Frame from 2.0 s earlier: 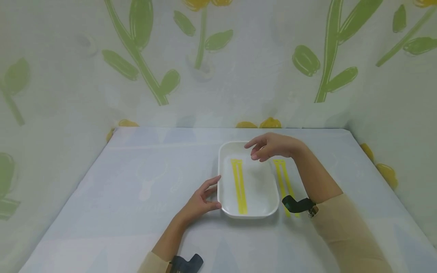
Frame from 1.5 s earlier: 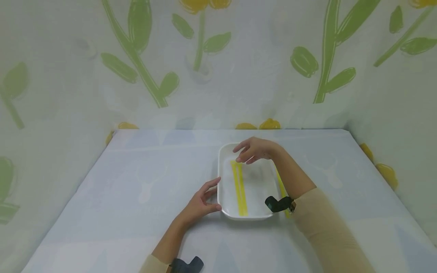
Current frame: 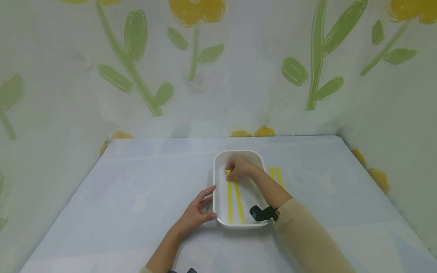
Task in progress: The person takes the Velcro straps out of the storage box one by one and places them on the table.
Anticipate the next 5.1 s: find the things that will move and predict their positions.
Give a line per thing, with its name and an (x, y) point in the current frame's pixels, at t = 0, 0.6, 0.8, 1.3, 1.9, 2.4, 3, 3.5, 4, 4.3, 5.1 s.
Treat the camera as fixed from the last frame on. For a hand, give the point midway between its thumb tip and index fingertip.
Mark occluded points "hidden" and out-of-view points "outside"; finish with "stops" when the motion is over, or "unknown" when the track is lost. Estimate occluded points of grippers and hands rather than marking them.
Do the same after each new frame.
yellow Velcro strap: (229, 197) (220, 192) (223, 189) (229, 179) (232, 173) (242, 165) (262, 162) (281, 170) (294, 185) (297, 194) (295, 196)
right hand: (226, 176) (219, 171) (219, 165) (220, 158) (221, 157) (232, 149) (254, 145) (274, 154) (287, 169) (289, 178) (286, 183)

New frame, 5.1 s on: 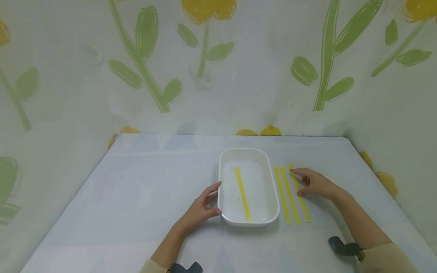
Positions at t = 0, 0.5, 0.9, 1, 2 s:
right hand: (292, 183) (293, 184) (290, 177) (288, 174) (245, 155)

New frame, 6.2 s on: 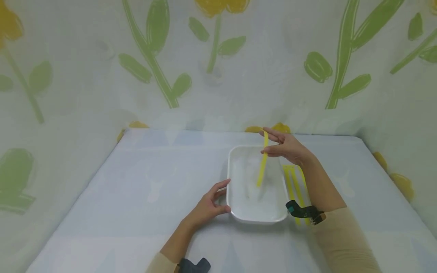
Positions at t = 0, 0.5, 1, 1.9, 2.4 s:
yellow Velcro strap: (264, 159) (281, 163) (302, 171) (329, 193) (322, 193)
right hand: (264, 139) (279, 142) (299, 150) (322, 171) (317, 174)

